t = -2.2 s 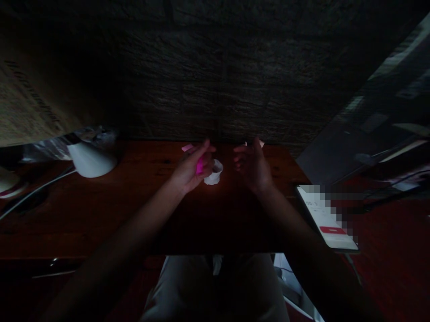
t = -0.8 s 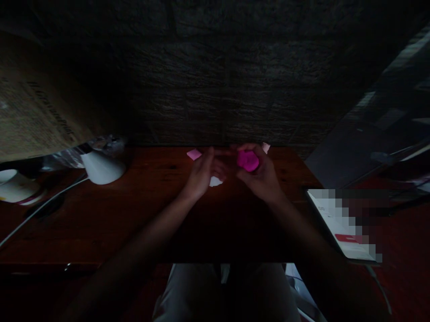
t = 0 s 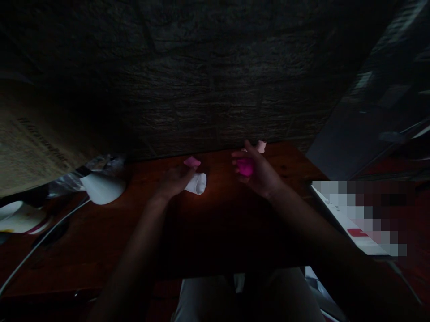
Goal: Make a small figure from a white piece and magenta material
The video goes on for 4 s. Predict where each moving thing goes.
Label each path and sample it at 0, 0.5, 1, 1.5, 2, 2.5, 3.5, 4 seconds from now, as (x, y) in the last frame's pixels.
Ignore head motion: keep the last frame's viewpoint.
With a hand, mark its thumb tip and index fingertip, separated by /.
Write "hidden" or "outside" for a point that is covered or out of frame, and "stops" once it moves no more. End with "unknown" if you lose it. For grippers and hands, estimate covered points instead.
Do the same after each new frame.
magenta clay lump: (245, 167) (250, 171) (255, 172) (241, 169) (248, 177) (242, 165) (239, 166) (249, 170)
white cup-shaped piece: (196, 183) (219, 181) (223, 185) (224, 183) (225, 185) (225, 189) stops
left hand: (198, 168)/(195, 175) (226, 180)/(224, 168) (226, 206)/(229, 167) (239, 191)/(231, 169) (240, 195)/(231, 165) (231, 184)/(220, 150) (228, 177)/(217, 152) (230, 177)/(219, 154)
right hand: (242, 138)/(233, 155) (241, 137)/(246, 161) (252, 134)/(254, 163) (234, 146)/(231, 152) (230, 156)/(231, 156) (239, 145)/(233, 147) (238, 146)/(236, 150) (247, 138)/(246, 156)

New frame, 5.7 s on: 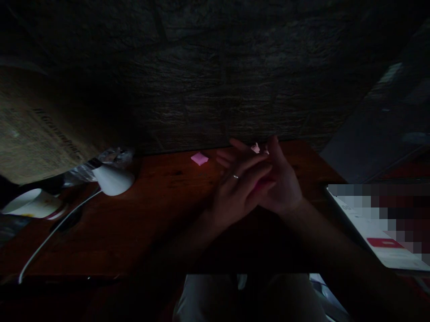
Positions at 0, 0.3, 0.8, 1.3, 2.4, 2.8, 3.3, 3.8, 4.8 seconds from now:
magenta clay lump: (258, 186) (194, 157) (183, 167) (196, 164) (211, 179) (217, 185) (217, 175) (216, 174) (229, 166)
white cup-shaped piece: (233, 187) (233, 187) (233, 187) (235, 161) (233, 156) stops
left hand: (272, 184)/(282, 172) (198, 132)/(197, 143) (189, 143)/(185, 149) (198, 146)/(200, 152) (218, 156)/(222, 174) (231, 165)/(222, 182) (234, 178)/(236, 173) (237, 172)/(228, 182) (225, 164)/(231, 157)
right hand: (270, 133)/(225, 143) (267, 128)/(230, 146) (236, 204)/(225, 165) (232, 167)/(234, 156) (228, 171)/(224, 168) (215, 191)/(211, 172) (218, 189)/(211, 168) (215, 196)/(214, 160) (223, 179)/(223, 157)

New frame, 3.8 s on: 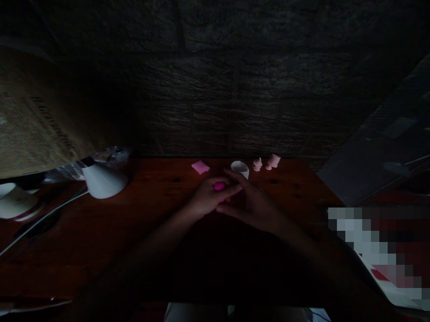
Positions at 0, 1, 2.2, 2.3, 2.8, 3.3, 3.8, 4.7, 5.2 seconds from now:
magenta clay lump: (219, 187) (235, 180) (233, 180) (230, 183) (230, 196) (229, 197) (230, 198) (235, 194) (235, 195)
left hand: (242, 186)/(231, 196) (232, 177)/(236, 170) (211, 160)/(229, 171) (206, 158)/(227, 168) (200, 153)/(215, 163) (217, 161)/(227, 177) (226, 181)/(224, 196) (241, 204)/(238, 195) (240, 205)/(240, 194)
right hand: (217, 211)/(219, 171) (228, 194)/(229, 170) (231, 184)/(230, 172) (226, 190)/(225, 176) (227, 202)/(223, 194) (225, 204)/(223, 200) (227, 202)/(225, 197) (237, 200)/(232, 192) (233, 196)/(231, 194)

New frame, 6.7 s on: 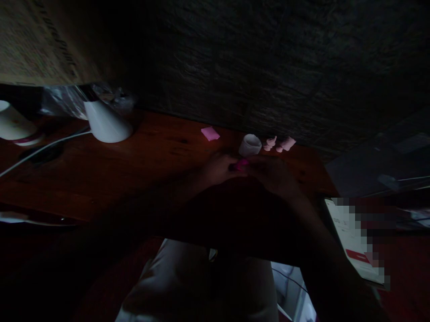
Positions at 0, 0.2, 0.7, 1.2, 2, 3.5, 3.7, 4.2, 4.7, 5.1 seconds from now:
left hand: (246, 176)/(243, 171) (248, 175)/(243, 164) (249, 178)/(246, 170) (248, 175)/(248, 164) (247, 173)/(249, 164) (247, 177)/(246, 168) (247, 178)/(245, 170) (250, 177)/(247, 164) stops
right hand: (242, 165)/(239, 167) (244, 162)/(243, 161) (240, 165)/(240, 165) (239, 161)/(244, 165) (240, 166)/(239, 162) (241, 166)/(240, 163) (241, 167)/(239, 165) (245, 158)/(248, 163) (242, 166)/(241, 166) (241, 164)/(242, 165)

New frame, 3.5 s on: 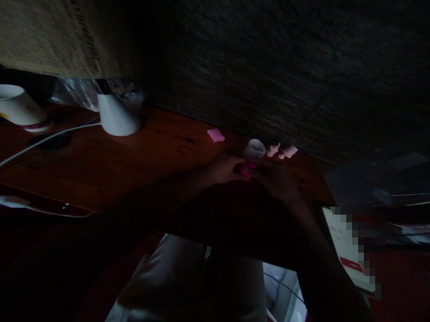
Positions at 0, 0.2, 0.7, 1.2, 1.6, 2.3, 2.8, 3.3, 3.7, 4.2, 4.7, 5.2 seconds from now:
left hand: (249, 180)/(249, 171) (249, 181)/(248, 173) (253, 180)/(250, 168) (249, 180)/(252, 171) (250, 180)/(251, 169) (246, 177)/(245, 172) (248, 176)/(247, 171) (248, 177)/(245, 169) (248, 177)/(244, 171) (248, 177)/(246, 170) (246, 176)/(247, 161) (248, 177)/(246, 172)
right hand: (246, 169)/(244, 166) (246, 170)/(243, 168) (249, 161)/(251, 166) (246, 169)/(245, 168) (246, 167)/(246, 168) (243, 170)/(242, 166) (242, 166)/(245, 168) (241, 168)/(242, 167) (241, 168)/(242, 165) (242, 168)/(242, 167) (246, 160)/(248, 162) (242, 165)/(242, 165)

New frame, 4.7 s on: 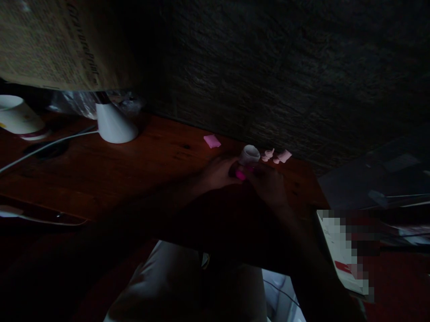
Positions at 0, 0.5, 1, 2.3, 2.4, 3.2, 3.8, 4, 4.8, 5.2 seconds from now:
magenta clay lump: (241, 174) (241, 170) (254, 165) (254, 163) (252, 160) (253, 158) (251, 160) (253, 159) (245, 158) (254, 153)
left hand: (241, 181)/(243, 166) (244, 182)/(242, 176) (241, 147)/(242, 147) (256, 168)/(257, 159) (257, 172)/(257, 150) (257, 165)/(257, 152) (248, 152)/(251, 151) (250, 153)/(255, 148) (242, 147)/(243, 153) (249, 151)/(254, 143)
right hand: (241, 165)/(243, 167) (237, 171)/(238, 170) (256, 156)/(249, 162) (255, 152)/(246, 160) (257, 151)/(247, 156) (256, 154)/(247, 158) (254, 157)/(252, 152) (256, 156)/(251, 154) (255, 157)/(252, 150) (260, 155)/(260, 149)

